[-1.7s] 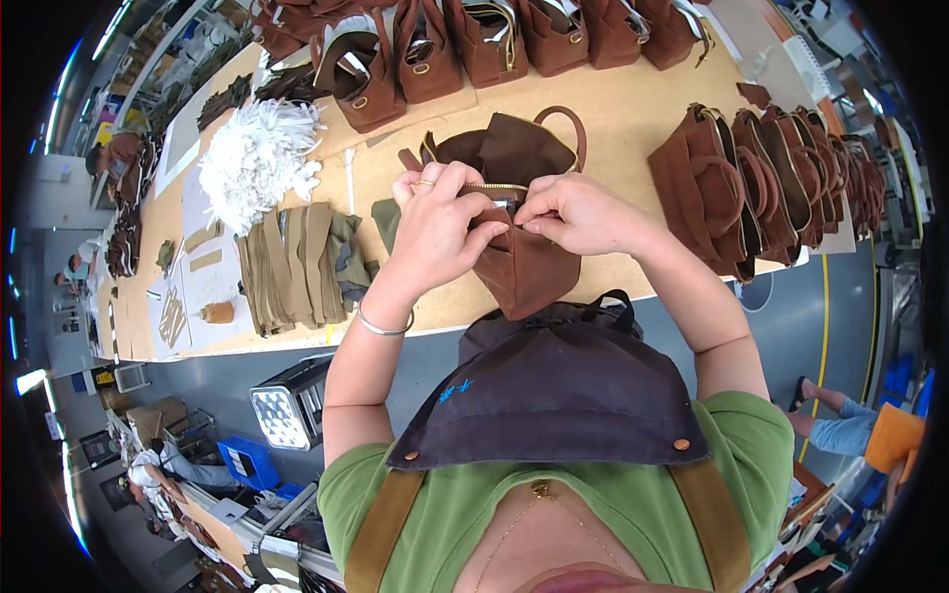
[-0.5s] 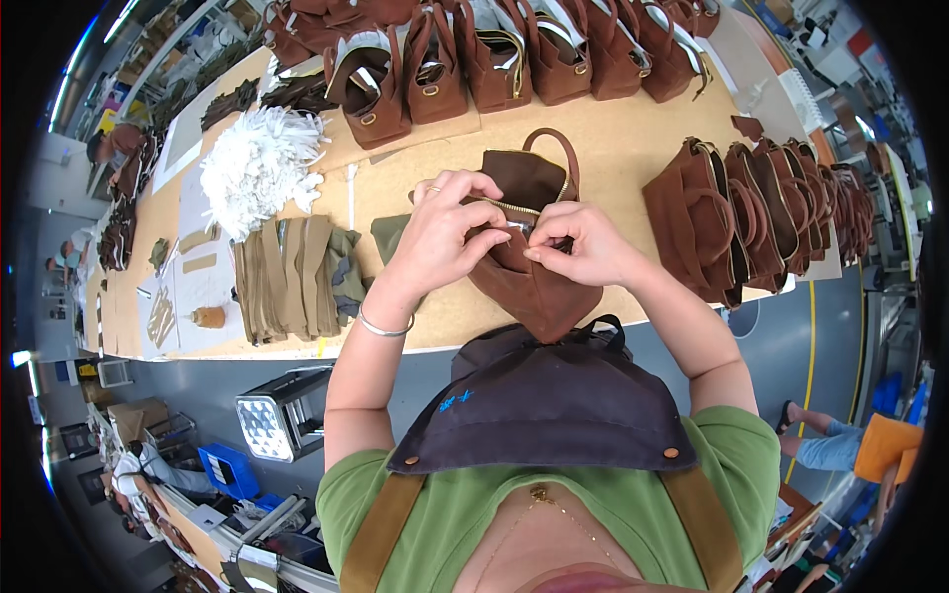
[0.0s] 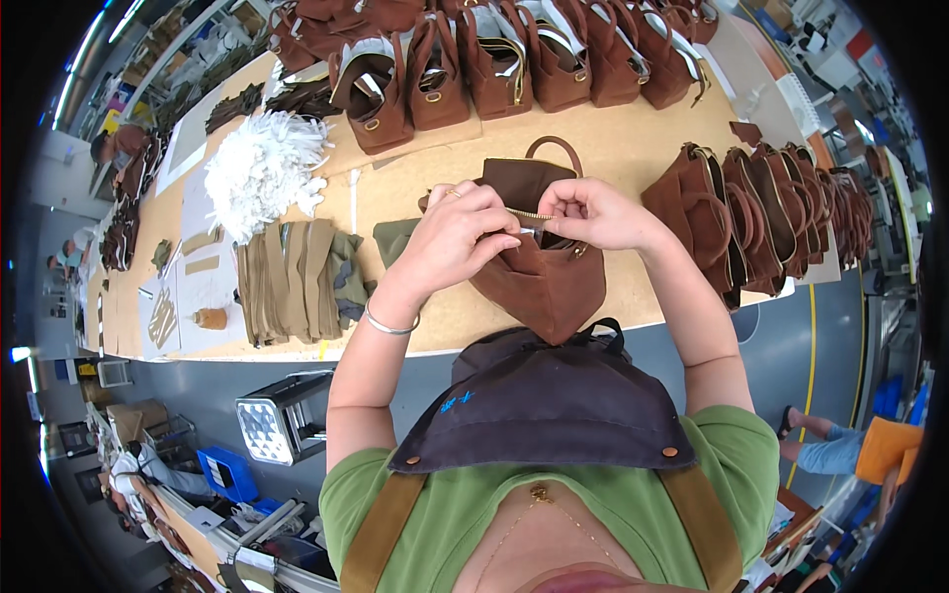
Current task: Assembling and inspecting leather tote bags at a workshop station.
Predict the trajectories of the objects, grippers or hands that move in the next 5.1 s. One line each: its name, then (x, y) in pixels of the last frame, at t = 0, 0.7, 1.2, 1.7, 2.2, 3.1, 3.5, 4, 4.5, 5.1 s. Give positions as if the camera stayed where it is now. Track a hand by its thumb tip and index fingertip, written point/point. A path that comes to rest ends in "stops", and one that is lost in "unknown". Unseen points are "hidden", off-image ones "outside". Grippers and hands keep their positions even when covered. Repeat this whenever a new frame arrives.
left hand: (512, 246)/(508, 236) (524, 243)/(510, 238) (524, 243)/(510, 241) (526, 242)/(511, 240) (523, 245)/(510, 244) (520, 248)/(508, 245) (523, 242)/(513, 237) (498, 246)/(497, 235) (504, 247)/(498, 234) (480, 240)/(472, 232)
right hand: (545, 229)/(543, 225) (542, 234)/(543, 231) (548, 239)/(549, 231) (547, 239)/(552, 230) (550, 238)/(554, 232) (543, 241)/(545, 236) (542, 240)/(543, 234) (523, 271)/(528, 260) (517, 266)/(532, 262) (538, 263)/(537, 237)

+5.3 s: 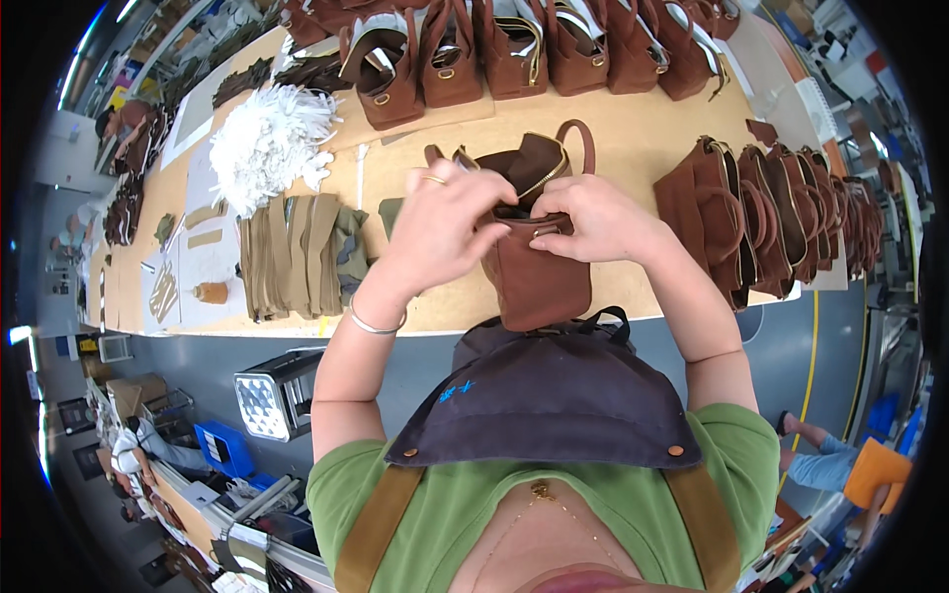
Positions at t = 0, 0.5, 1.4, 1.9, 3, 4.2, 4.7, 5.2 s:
brown leather tote bag with dark lining: (534, 240) (543, 255) (531, 258) (537, 197) (660, 237) stops
brown leather tote bag with white interior: (687, 58) (687, 58) (687, 58) (687, 58) (687, 58) (664, 34) (513, 194) (546, 228)
left hand: (501, 227)/(504, 205) (534, 237)/(532, 225) (524, 227)/(518, 223) (516, 279)/(518, 262) (503, 278)/(495, 250) (529, 182)/(522, 154) (510, 238)/(489, 204) (476, 241)/(465, 225)
right hand: (542, 242)/(544, 223) (564, 213)/(559, 211) (556, 220)/(550, 216) (579, 248)/(576, 234) (708, 186)/(727, 160) (728, 79)/(761, 65) (598, 169)/(618, 158) (611, 220)/(614, 213)

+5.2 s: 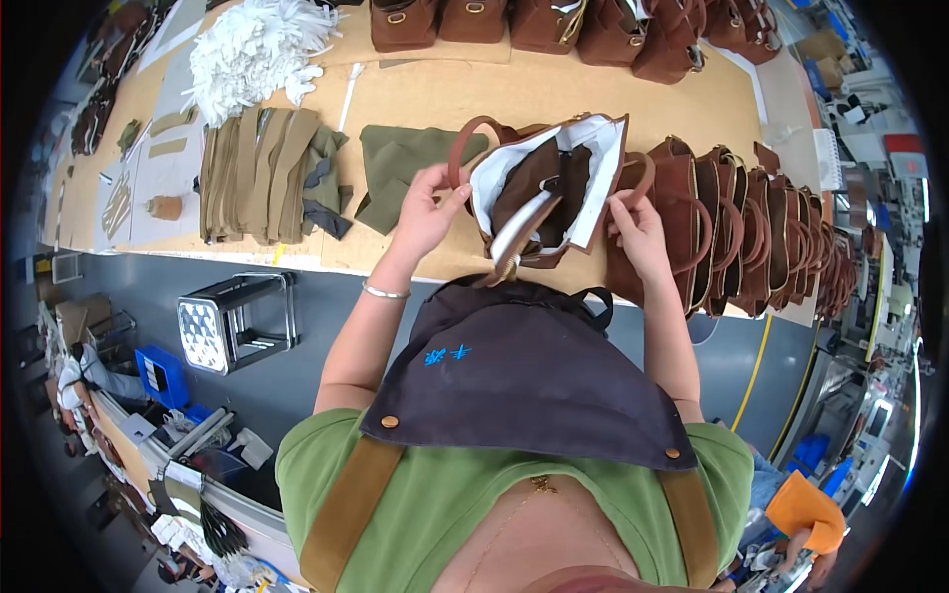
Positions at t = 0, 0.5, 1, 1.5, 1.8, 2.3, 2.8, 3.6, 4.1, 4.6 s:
brown leather tote bag with white interior: (546, 190) (544, 187) (546, 187) (547, 181) (543, 180) (546, 181) (538, 199) (527, 201) stops
left hand: (469, 187)/(462, 168) (500, 198)/(509, 174) (504, 186)/(518, 162) (511, 237)/(514, 230) (516, 213)/(520, 205) (538, 226)/(553, 205) (534, 211)/(536, 203) (539, 190)/(531, 184) stops
right hand: (614, 199)/(617, 192) (551, 218)/(552, 194) (533, 226)/(534, 212) (575, 206)/(572, 191) (574, 195)/(574, 183) (559, 212)/(566, 200) (561, 167)/(559, 164) (572, 174)/(559, 165) (566, 174)/(550, 163) (569, 177)/(559, 174)

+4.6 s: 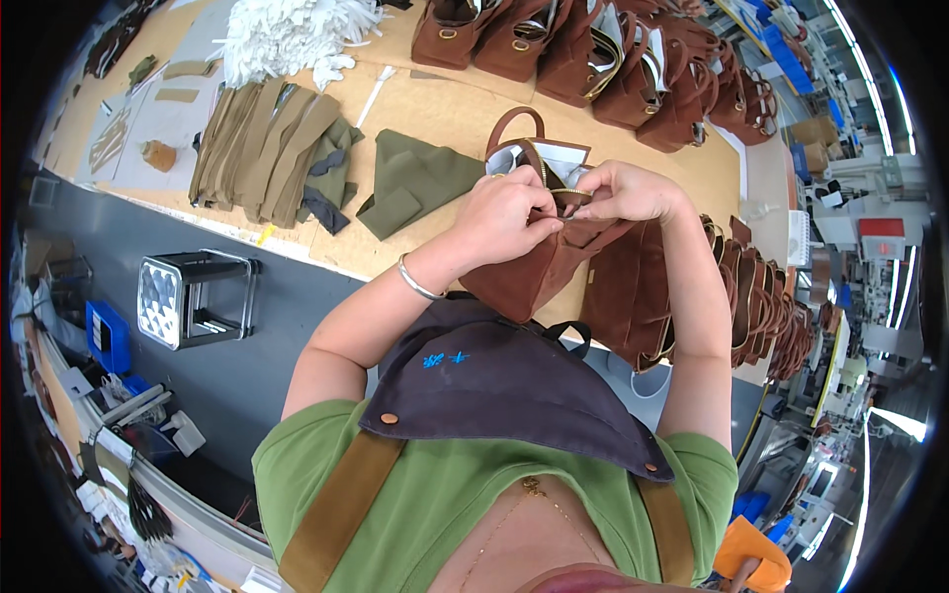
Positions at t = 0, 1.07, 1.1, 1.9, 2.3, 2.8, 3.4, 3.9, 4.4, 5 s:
left hand: (556, 228)/(546, 219) (555, 227)/(542, 222) (555, 227)/(542, 222) (559, 224)/(542, 222) (559, 226)/(544, 223) (559, 233)/(552, 219) (555, 220)/(548, 210) (556, 198)/(552, 192) stops
right hand: (579, 220)/(569, 216) (583, 221)/(571, 219) (583, 221)/(571, 219) (583, 219)/(570, 217) (577, 229)/(568, 220) (574, 226)/(565, 218) (573, 218)/(572, 182) (585, 210)/(590, 206) (578, 206)/(583, 203) (575, 206)/(581, 201)

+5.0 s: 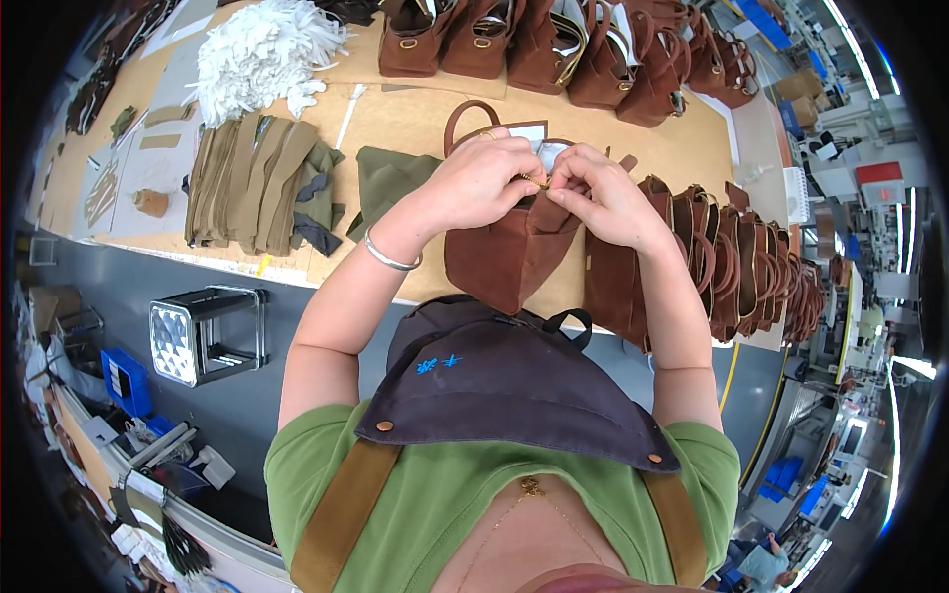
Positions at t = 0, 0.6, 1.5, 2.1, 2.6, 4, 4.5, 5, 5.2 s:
brown leather tote bag with white interior: (516, 225) (515, 224) (521, 218) (521, 220) (522, 207) (530, 228) (527, 228) (539, 223) (540, 222)
left hand: (533, 190)/(532, 182) (530, 194)/(529, 187) (565, 220)/(550, 210) (552, 209)/(548, 207) (464, 215)/(454, 206) (538, 227)/(534, 220) (514, 227)/(510, 213) stops
right hand: (554, 196)/(559, 189) (553, 196)/(559, 191) (579, 204)/(578, 169) (570, 207)/(571, 177) (584, 225)/(584, 203) (564, 220)/(568, 213) (543, 216)/(544, 216) (551, 228)/(543, 221) (552, 229)/(542, 222)

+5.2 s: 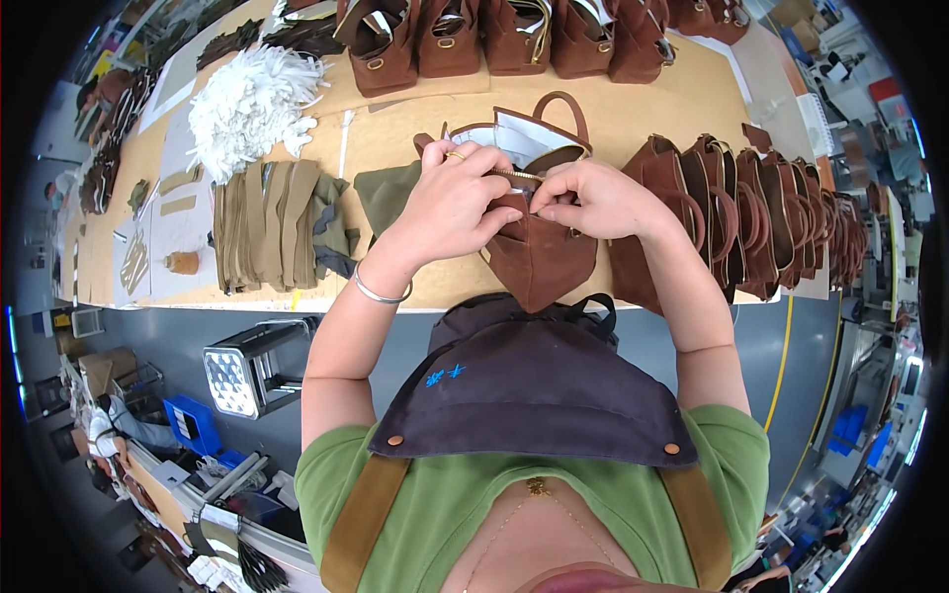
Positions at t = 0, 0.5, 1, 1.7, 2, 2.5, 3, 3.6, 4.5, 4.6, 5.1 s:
left hand: (508, 218)/(500, 203) (509, 220)/(499, 204) (503, 205)/(493, 197) (511, 198)/(493, 196) (513, 197)/(492, 195) (514, 196)/(491, 196) (515, 199)/(494, 200) (492, 193)/(495, 183) (496, 200)/(493, 187) (496, 201)/(492, 189) (505, 208)/(513, 186)
right hand: (549, 217)/(537, 212) (543, 220)/(536, 217) (533, 225)/(543, 219) (537, 196)/(530, 192) (537, 193)/(532, 190) (537, 194)/(532, 191) (536, 199)/(530, 196) (523, 202)/(534, 181) (510, 225)/(524, 207) (523, 226)/(542, 201) (537, 223)/(540, 203)

